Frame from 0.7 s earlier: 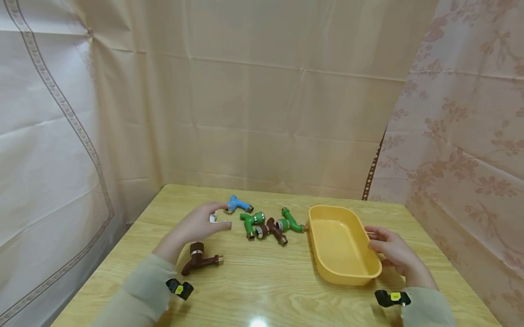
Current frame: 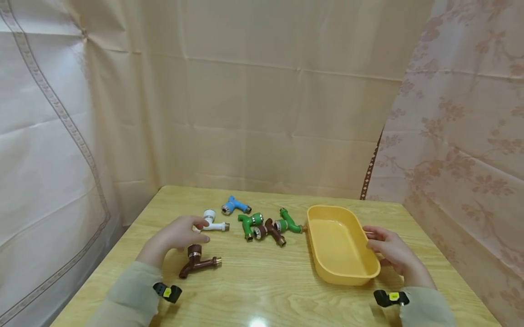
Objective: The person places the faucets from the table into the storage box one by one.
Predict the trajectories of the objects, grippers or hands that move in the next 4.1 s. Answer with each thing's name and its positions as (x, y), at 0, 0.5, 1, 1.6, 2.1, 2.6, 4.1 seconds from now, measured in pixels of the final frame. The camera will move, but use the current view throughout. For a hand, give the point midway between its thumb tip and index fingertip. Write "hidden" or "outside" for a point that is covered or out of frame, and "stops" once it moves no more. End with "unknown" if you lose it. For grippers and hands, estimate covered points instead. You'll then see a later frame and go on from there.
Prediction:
brown faucet: (197, 263) (197, 263) (197, 263) (197, 262) (200, 261) (207, 244) (225, 215)
left hand: (211, 232) (205, 245) (201, 250) (202, 250) (205, 247) (208, 231) (220, 206)

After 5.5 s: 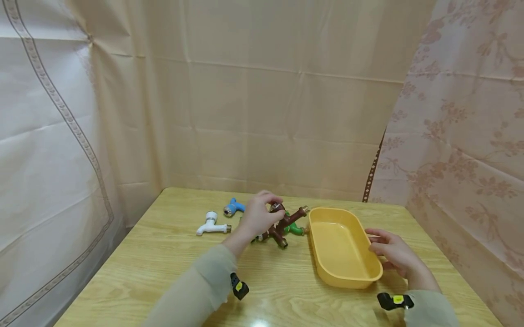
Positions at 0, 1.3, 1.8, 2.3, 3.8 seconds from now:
brown faucet: (284, 221) (321, 230) (331, 236) (341, 247) (342, 265)
left hand: (284, 207) (320, 219) (331, 225) (342, 236) (346, 248)

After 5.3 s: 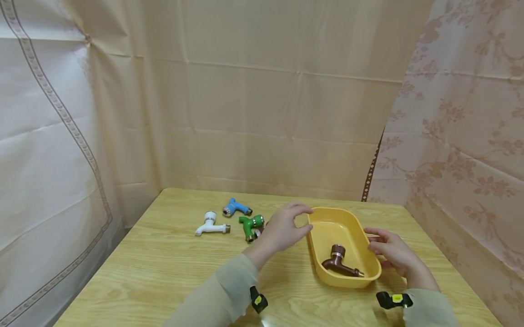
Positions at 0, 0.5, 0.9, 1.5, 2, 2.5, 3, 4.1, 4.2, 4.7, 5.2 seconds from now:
left hand: (314, 218) (296, 211) (282, 207) (266, 204) (252, 199) (238, 198) (227, 199) (216, 209) (216, 209) (217, 214) (214, 216)

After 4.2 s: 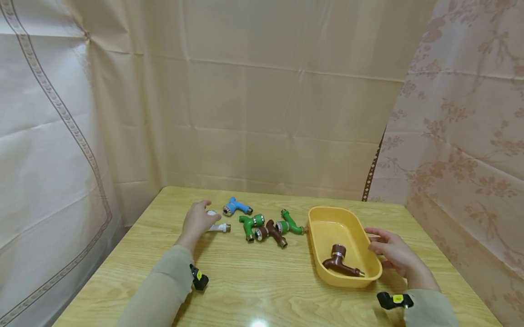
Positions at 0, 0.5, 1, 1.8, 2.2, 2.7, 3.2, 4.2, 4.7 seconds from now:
white faucet: (215, 224) (214, 224) (215, 225) (214, 224) (214, 225) (217, 222) (222, 220) (233, 217) (245, 220)
left hand: (216, 209) (217, 213) (214, 215) (213, 214) (214, 213) (217, 210) (221, 206) (234, 203) (244, 203)

